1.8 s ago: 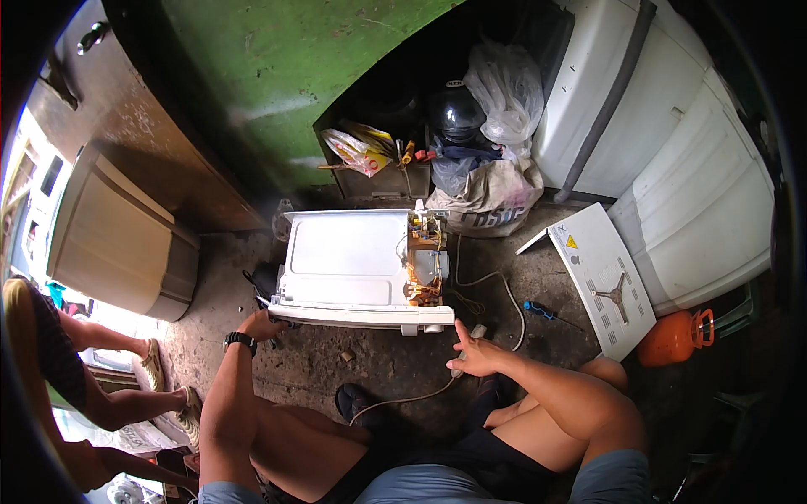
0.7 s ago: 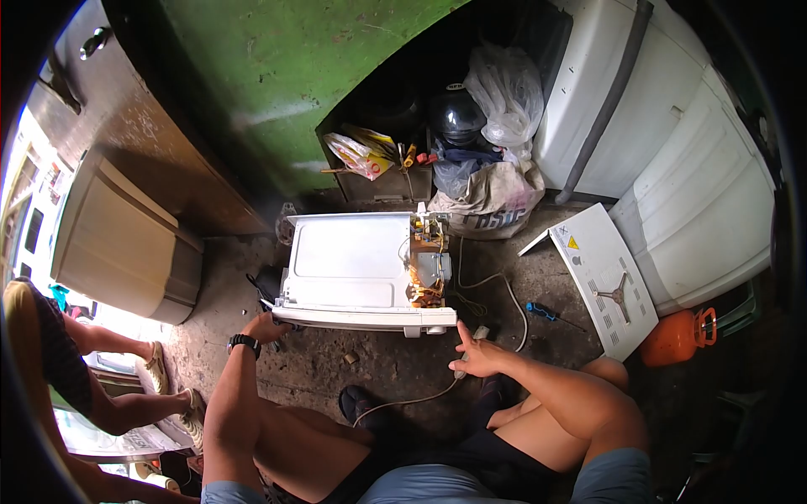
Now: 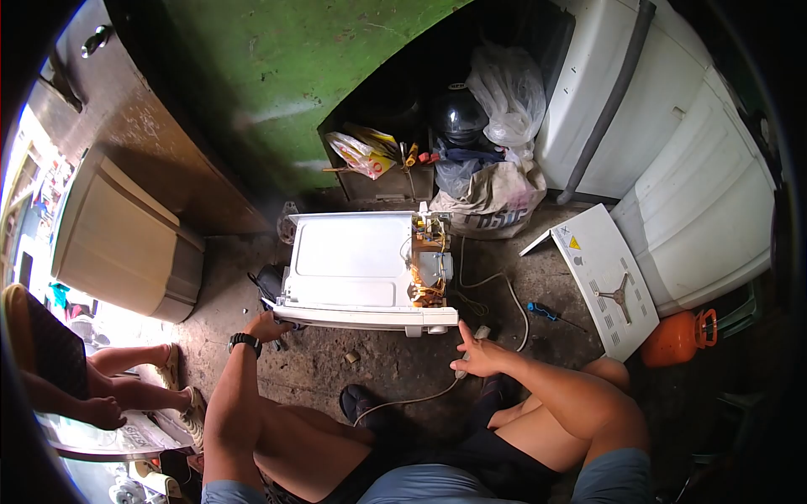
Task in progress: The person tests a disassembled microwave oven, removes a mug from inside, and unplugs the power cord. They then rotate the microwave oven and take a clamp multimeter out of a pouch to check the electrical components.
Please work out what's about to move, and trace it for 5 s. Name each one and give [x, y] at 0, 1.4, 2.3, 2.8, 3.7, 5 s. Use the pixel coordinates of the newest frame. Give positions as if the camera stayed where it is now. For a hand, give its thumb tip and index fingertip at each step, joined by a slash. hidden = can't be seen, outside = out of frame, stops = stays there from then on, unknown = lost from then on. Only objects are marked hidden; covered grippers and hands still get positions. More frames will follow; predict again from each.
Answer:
left hand: [292, 327]/[279, 323] [292, 327]/[278, 324] [292, 327]/[279, 325] [290, 326]/[280, 322] [292, 329]/[281, 322] [432, 327]/[411, 332]

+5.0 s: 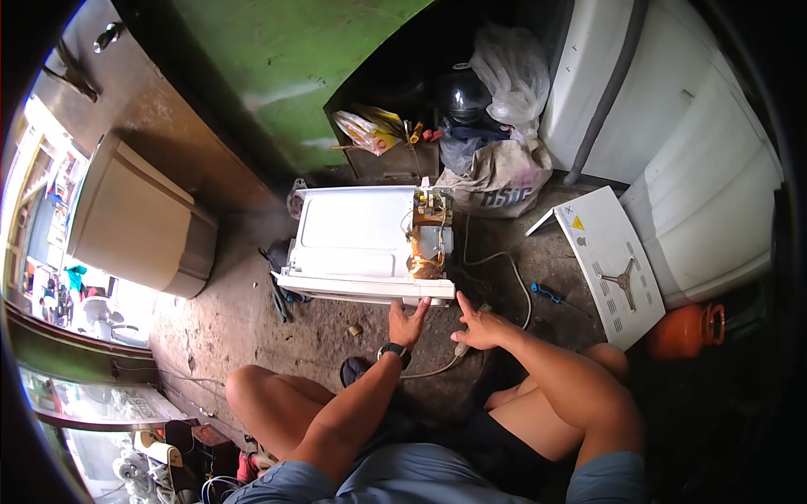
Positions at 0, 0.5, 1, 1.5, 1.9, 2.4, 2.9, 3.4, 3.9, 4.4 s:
white mug: hidden hidden hidden hidden hidden [367, 296] [373, 320] [382, 325] stops
left hand: [428, 298]/[409, 304] [424, 310]/[403, 314] [377, 363]/[349, 355] [367, 361]/[335, 350] [365, 360]/[333, 345] [366, 360]/[334, 343] [350, 369]/[329, 335] [374, 335]/[387, 328] [379, 339]/[393, 336] [371, 352]/[382, 330]
right hand: [454, 338]/[465, 292] [451, 339]/[462, 292] [430, 362]/[432, 337] [372, 290]/[384, 280] [377, 271]/[386, 268] [381, 311]/[382, 314] [397, 332]/[404, 336] [410, 338]/[417, 335] stops

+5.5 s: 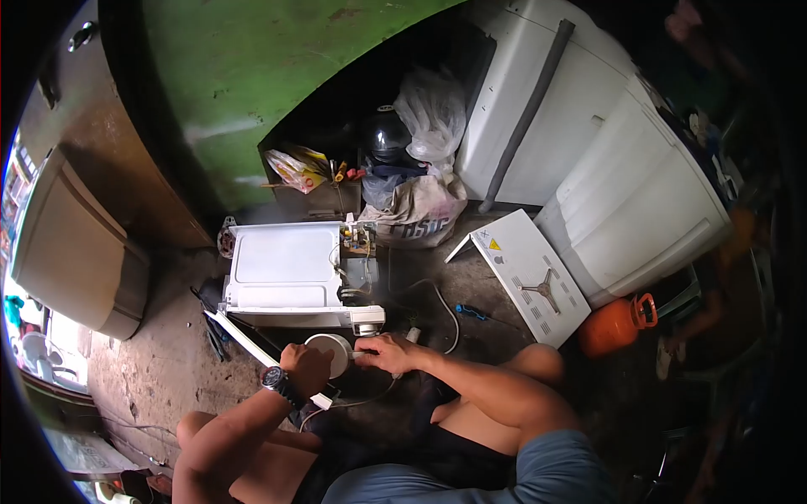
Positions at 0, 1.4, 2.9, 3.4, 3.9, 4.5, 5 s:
white mug: [330, 354] [407, 290] [524, 238] stops
beige power strip: [409, 341] [409, 341] [409, 341] [409, 341] [409, 341] [409, 341] [388, 344]
left hand: [320, 369]/[325, 361] [256, 336]/[255, 318] [155, 381]/[154, 363] [275, 489]/[275, 487] [192, 409]/[180, 388] [385, 405]/[371, 387] [387, 357]/[392, 350]
right hand: [357, 360]/[360, 358] [442, 305]/[439, 312] [542, 265]/[548, 256] [444, 342]/[444, 328] [417, 358]/[421, 342] [417, 358]/[418, 347] [408, 353]/[415, 344]

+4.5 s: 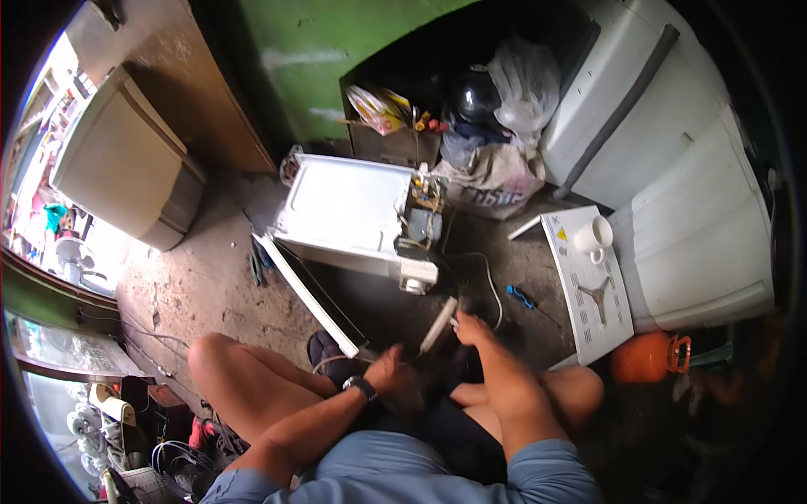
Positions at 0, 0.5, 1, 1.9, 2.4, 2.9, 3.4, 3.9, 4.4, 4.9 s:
beige power strip: [439, 324] [431, 307] [377, 283] hidden hidden [285, 348] stops
white power cord with plug: [493, 287] [490, 277] [489, 271] [487, 298] [481, 287] stops
left hand: [410, 368]/[401, 346] [429, 319]/[435, 313] [367, 296]/[381, 296] [288, 363]/[289, 370] [289, 369]/[290, 369] [225, 301]/[226, 287] [380, 315]/[366, 308] [391, 285]/[385, 288] [410, 281]/[390, 270] [410, 273]/[390, 263]
right hand: [456, 329]/[460, 318] [452, 320]/[461, 314] [489, 310]/[497, 307] [464, 345]/[469, 338] [415, 359]/[422, 340] [345, 358]/[351, 355] [380, 321]/[375, 323] [411, 311]/[407, 305] [459, 235]/[457, 236] [449, 179]/[445, 182]

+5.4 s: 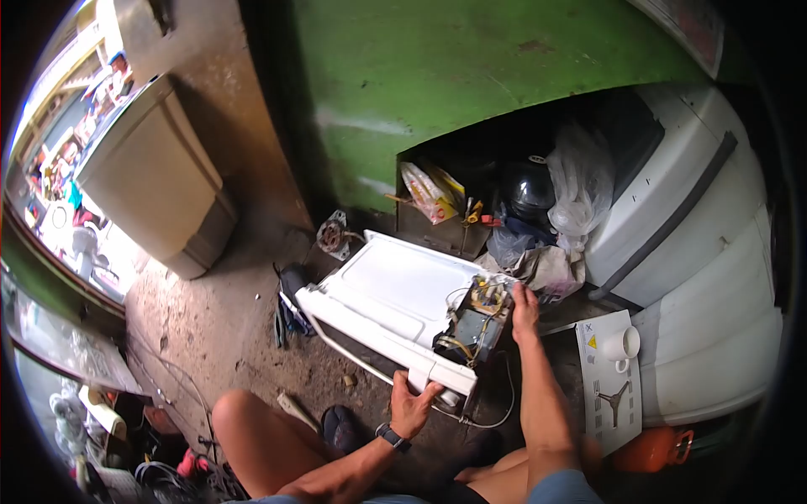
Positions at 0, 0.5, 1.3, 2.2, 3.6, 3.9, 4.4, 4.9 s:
white microwave oven: [406, 320] [467, 381] [440, 363] [440, 326] [427, 314] [437, 312] stops
left hand: [442, 382]/[419, 378] [425, 398]/[419, 397] [341, 340]/[369, 348] [361, 272]/[380, 289] [356, 273]/[379, 289] [339, 264]/[334, 274] [305, 284]/[280, 273] [304, 285]/[284, 279]
right hand: [518, 283]/[513, 283] [576, 321]/[575, 330] [511, 292]/[518, 287] [512, 282]/[513, 264] [422, 270]/[418, 244] [421, 266]/[424, 246] [422, 269]/[430, 262] [426, 269]/[437, 262]

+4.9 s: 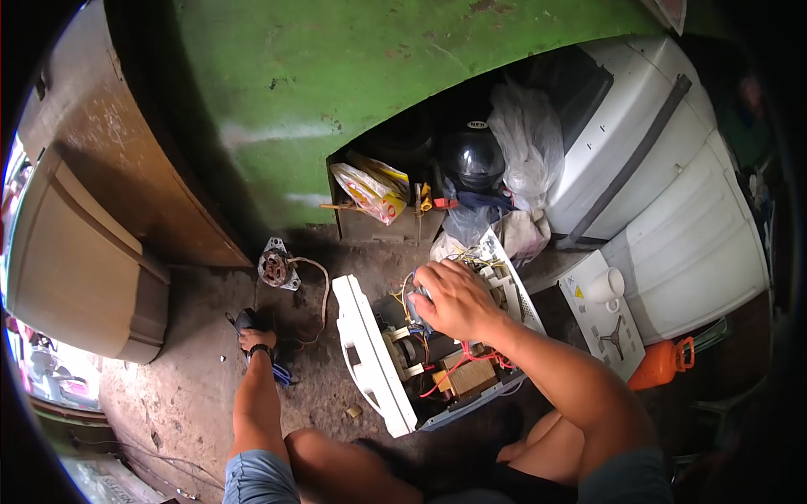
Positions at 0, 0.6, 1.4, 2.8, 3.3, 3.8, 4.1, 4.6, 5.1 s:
black zippered pouch: [250, 325] [225, 349] [486, 424] [383, 365] [419, 413] [457, 432] [459, 423] [473, 434] [487, 474]
left hand: [265, 330]/[242, 331] [212, 362]/[222, 351] [508, 426]/[495, 381] [352, 350]/[362, 324] [417, 383]/[409, 354] [475, 414]/[447, 352] [487, 424]/[448, 359] [507, 434]/[476, 384] [525, 482]/[520, 428]
right hand: [418, 296]/[427, 283] [420, 295]/[432, 280] [556, 423]/[529, 353] [429, 495]/[431, 492] [456, 477]/[456, 473] [523, 407]/[520, 359] [529, 409]/[530, 383] [542, 408]/[544, 395] [546, 417]/[549, 418]

